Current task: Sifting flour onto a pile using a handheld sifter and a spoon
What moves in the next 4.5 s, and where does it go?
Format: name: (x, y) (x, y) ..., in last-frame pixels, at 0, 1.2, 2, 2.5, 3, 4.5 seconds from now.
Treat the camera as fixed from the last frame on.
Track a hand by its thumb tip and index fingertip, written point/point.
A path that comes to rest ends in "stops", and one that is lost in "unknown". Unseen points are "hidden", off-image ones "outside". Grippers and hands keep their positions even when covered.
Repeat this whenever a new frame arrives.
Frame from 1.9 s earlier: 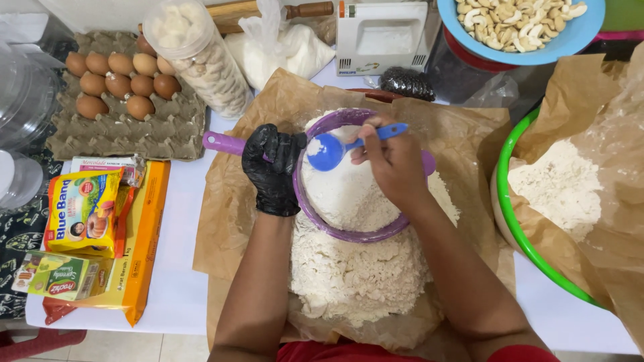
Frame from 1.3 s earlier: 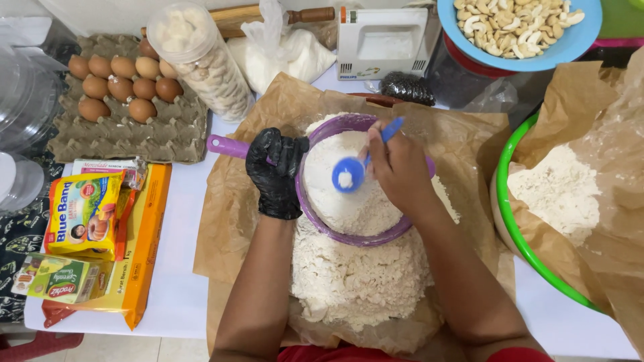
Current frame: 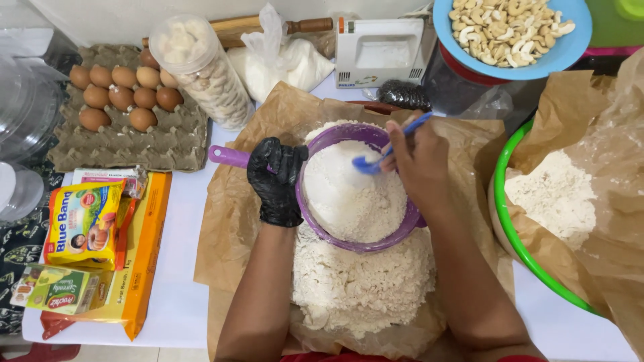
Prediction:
blue plastic measuring spoon: (382, 156) (357, 161) (370, 155) (338, 168) (346, 152) (353, 168)
right hand: (391, 125)/(398, 139) (356, 148)/(358, 158) (373, 143)/(370, 137) (346, 158)/(344, 151) (352, 150)/(351, 144) (348, 162)/(349, 159)

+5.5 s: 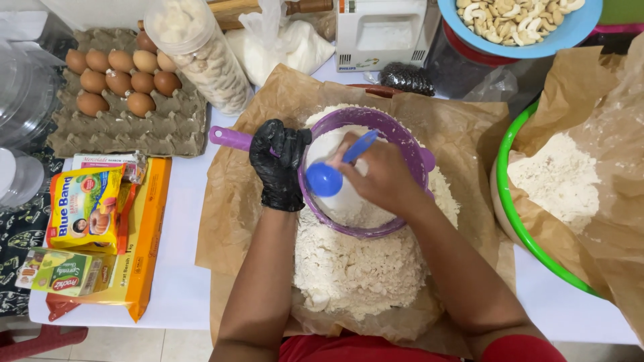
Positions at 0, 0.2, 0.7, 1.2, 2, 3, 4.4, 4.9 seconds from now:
blue plastic measuring spoon: (338, 166) (347, 147) (334, 156) (329, 161) (324, 154) (342, 162) (382, 146) (366, 161)
right hand: (335, 155)/(339, 156) (346, 140)/(350, 143) (336, 150)/(339, 160) (330, 148)/(333, 153) (329, 144)/(328, 142) (340, 157)/(338, 162) (378, 146)/(394, 148) (358, 169)/(363, 175)

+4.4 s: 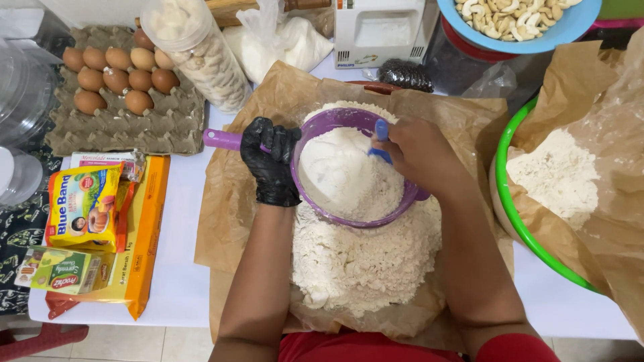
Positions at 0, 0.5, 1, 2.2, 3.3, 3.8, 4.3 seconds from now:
blue plastic measuring spoon: (380, 144) (364, 158) (350, 154) (365, 155) (343, 153) (348, 181) (335, 182)
right hand: (376, 143)/(392, 145) (356, 166)/(361, 172) (351, 151)/(345, 153) (359, 150)/(356, 143) (342, 150)/(339, 145) (345, 173)/(338, 166) (332, 170)/(329, 167)

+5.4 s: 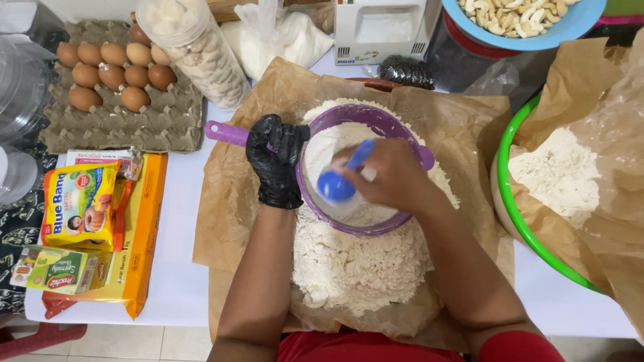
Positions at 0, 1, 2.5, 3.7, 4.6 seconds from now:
purple handheld sifter: (360, 169) (360, 169) (346, 159) (361, 171) (361, 171)
blue plastic measuring spoon: (343, 175) (356, 143) (346, 158) (339, 157) (339, 167)
left hand: (265, 121)/(270, 148) (266, 121)/(270, 148) (247, 122)/(254, 145) (266, 120)/(269, 148) (267, 120)/(271, 148)
right hand: (338, 167)/(332, 165) (354, 136)/(351, 135) (349, 150)/(334, 149) (341, 148)/(334, 142) (341, 155)/(337, 157)

